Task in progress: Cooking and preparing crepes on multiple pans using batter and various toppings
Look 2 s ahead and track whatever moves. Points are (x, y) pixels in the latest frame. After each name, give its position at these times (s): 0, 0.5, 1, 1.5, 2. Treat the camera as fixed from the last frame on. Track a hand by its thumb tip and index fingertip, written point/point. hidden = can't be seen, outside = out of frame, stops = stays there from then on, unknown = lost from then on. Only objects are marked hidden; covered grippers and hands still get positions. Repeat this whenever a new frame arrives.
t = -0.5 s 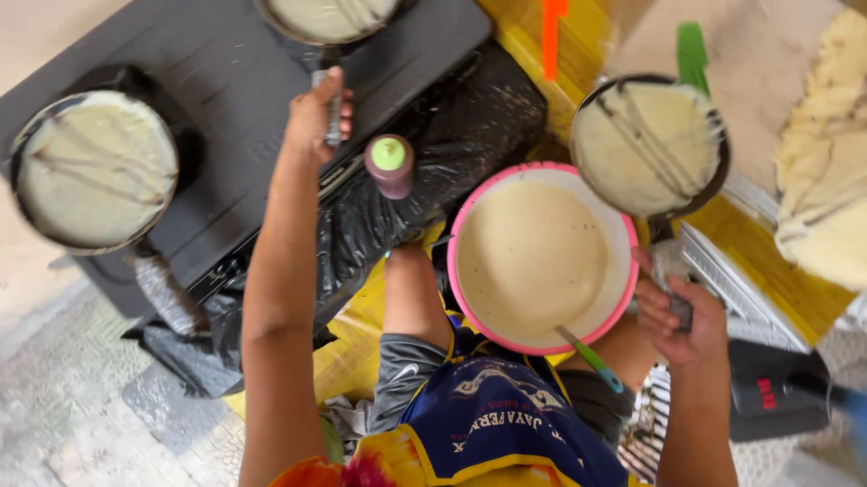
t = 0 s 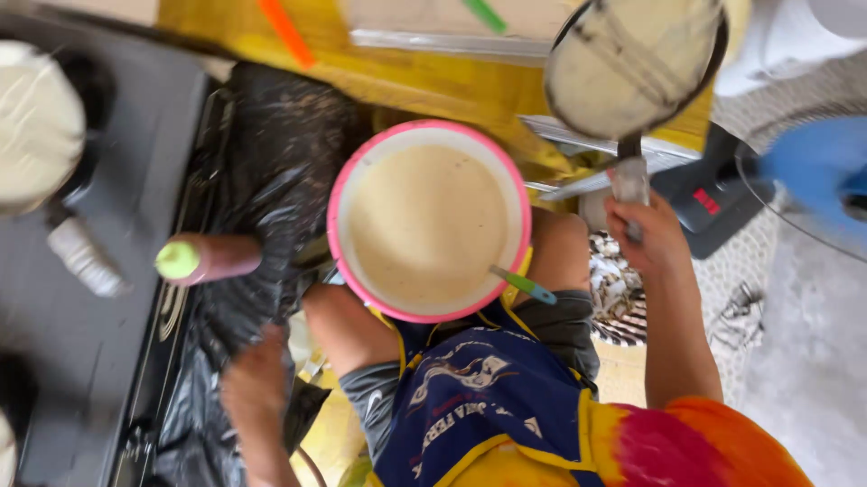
black frying pan with wrapped handle: (634, 62) (645, 18) (524, 24) (80, 419) (203, 341)
sauce squeeze bottle with green cap: (210, 258) (210, 258) (210, 258) (210, 258) (314, 201)
left hand: (270, 333)/(280, 356) (397, 328)/(390, 345) (453, 292)/(430, 257) (299, 475)/(273, 453) (307, 435)/(312, 449)
right hand: (617, 201)/(615, 195) (657, 127)/(693, 83) (544, 148)/(536, 163) (265, 294)/(272, 261) (298, 226)/(321, 171)

